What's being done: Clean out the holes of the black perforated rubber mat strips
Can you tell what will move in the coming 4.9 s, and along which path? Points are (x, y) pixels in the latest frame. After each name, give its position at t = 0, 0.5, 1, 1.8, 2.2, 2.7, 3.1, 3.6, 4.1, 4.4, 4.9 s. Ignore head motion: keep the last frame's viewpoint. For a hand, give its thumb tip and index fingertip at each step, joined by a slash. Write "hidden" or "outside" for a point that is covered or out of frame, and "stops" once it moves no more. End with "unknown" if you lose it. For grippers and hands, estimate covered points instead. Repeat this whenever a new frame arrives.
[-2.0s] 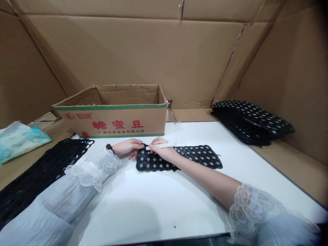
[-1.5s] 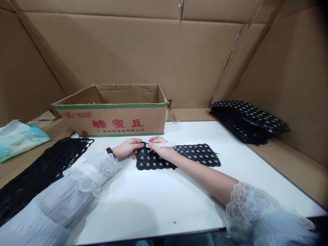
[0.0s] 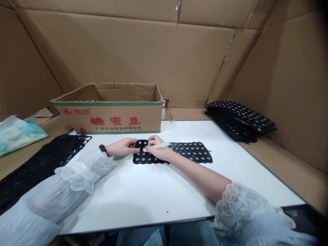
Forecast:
white pen-shaped tool: (157, 146) (156, 146) (151, 148) (154, 144) (152, 146) (147, 153) (149, 149) (151, 146) (153, 146) (152, 148) (151, 148)
left hand: (141, 150)/(138, 150) (141, 148)/(141, 149) (140, 146)/(140, 147) (139, 147)/(136, 148) (138, 146)/(135, 145) (135, 149)/(135, 149) (135, 147)/(131, 149) (134, 145)/(131, 151) (137, 147)/(130, 156) (136, 151)/(128, 157) (135, 148)/(133, 154)
right hand: (147, 147)/(148, 152) (145, 146)/(146, 150) (143, 143)/(144, 145) (147, 144)/(148, 143) (146, 145)/(147, 145) (142, 148)/(141, 147) (143, 147)/(146, 151) (144, 143)/(145, 151) (148, 145)/(147, 152) (146, 148)/(146, 154) (143, 147)/(143, 154)

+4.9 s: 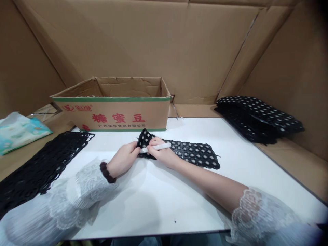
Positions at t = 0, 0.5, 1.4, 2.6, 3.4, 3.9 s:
black perforated rubber mat strip: (179, 151) (179, 151) (176, 152) (183, 158) stops
white pen-shaped tool: (156, 148) (162, 139) (171, 142) (184, 147) (175, 145) (173, 148)
left hand: (139, 148)/(137, 154) (139, 148)/(138, 153) (138, 153)/(139, 152) (152, 157)/(145, 157) (148, 154)/(147, 153) (149, 151)/(145, 154)
right hand: (148, 147)/(148, 155) (157, 138)/(156, 145) (165, 137)/(167, 137) (175, 144)/(175, 145) (166, 141)/(166, 150) (164, 145)/(165, 153)

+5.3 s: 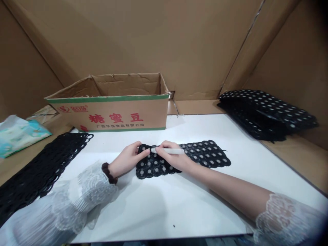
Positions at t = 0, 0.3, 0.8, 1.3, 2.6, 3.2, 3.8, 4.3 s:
white pen-shaped tool: (168, 151) (168, 151) (169, 149) (166, 153) (173, 146) (165, 154) (171, 148) (169, 150)
left hand: (149, 150)/(144, 153) (150, 150)/(146, 154) (150, 150)/(147, 154) (150, 153)/(148, 157) (151, 148)/(152, 150) (150, 151)/(147, 155) (148, 146)/(148, 145) (149, 154)/(147, 156)
right hand: (157, 148)/(161, 155) (158, 148)/(161, 155) (161, 146)/(162, 153) (157, 150)/(158, 156) (164, 144)/(165, 151) (157, 149)/(160, 154) (161, 145)/(163, 151) (161, 149)/(163, 155)

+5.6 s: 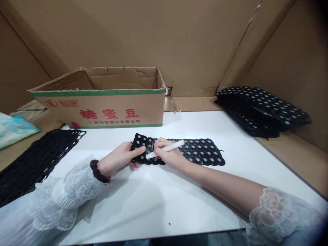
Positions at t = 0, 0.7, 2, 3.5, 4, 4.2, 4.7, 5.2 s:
white pen-shaped tool: (165, 150) (162, 152) (164, 143) (161, 144) (164, 141) (164, 143) (163, 150) (165, 159)
left hand: (146, 148)/(143, 155) (147, 154)/(148, 152) (146, 155)/(144, 159) (146, 150)/(145, 155) (146, 150)/(145, 153) (145, 149)/(143, 154) (148, 154)/(139, 158) (150, 151)/(144, 154)
right hand: (156, 150)/(158, 157) (153, 150)/(156, 159) (160, 140)/(160, 145) (156, 140)/(157, 145) (156, 142)/(158, 143) (155, 144)/(158, 145) (156, 150)/(157, 152) (157, 155)/(152, 161)

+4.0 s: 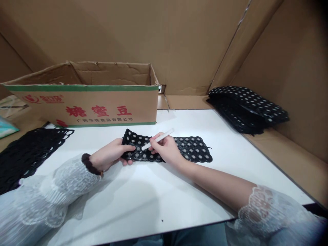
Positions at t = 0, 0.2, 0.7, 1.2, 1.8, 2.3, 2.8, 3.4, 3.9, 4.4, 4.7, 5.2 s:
white pen-shaped tool: (157, 139) (157, 141) (156, 148) (158, 157) (160, 149) (166, 142) (157, 142) (159, 142) (159, 145) (160, 145) (154, 149) (161, 138)
left hand: (139, 148)/(138, 152) (138, 147)/(136, 153) (141, 152)/(132, 157) (142, 149)/(137, 153) (141, 146)/(136, 156) (139, 145)/(137, 148) (138, 141)/(135, 144) (136, 144)/(137, 142) (135, 143)/(135, 141) (135, 143)/(135, 141) (137, 145)/(134, 146) (141, 151)/(144, 147)
right hand: (149, 140)/(152, 141) (148, 142)/(151, 144) (149, 149)/(150, 150) (150, 153)/(145, 160) (151, 148)/(146, 150) (154, 135)/(153, 145) (149, 141)/(149, 138) (150, 140)/(150, 151) (150, 142)/(149, 152) (152, 142)/(150, 152) (147, 145)/(148, 152) (153, 141)/(157, 149)

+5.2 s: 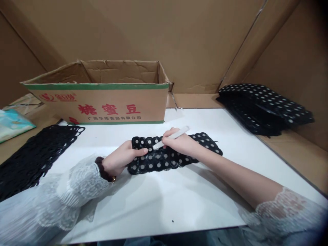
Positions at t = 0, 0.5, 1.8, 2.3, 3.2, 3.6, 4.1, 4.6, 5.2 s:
white pen-shaped tool: (171, 137) (171, 142) (167, 152) (173, 139) (171, 149) (174, 141) (178, 140) (170, 149) (173, 145)
left hand: (150, 150)/(152, 145) (149, 149)/(151, 143) (146, 144)/(146, 145) (145, 142)/(145, 142) (150, 147)/(149, 149) (149, 142)/(148, 144) (155, 145)/(149, 143) (158, 148)/(153, 151) (155, 142)/(149, 144)
right hand: (162, 140)/(166, 149) (165, 144)/(168, 152) (157, 144)/(159, 148) (166, 139)/(169, 149) (161, 143)/(163, 149) (165, 138)/(168, 146) (170, 141)/(174, 152) (162, 145)/(163, 150) (166, 142)/(167, 143)

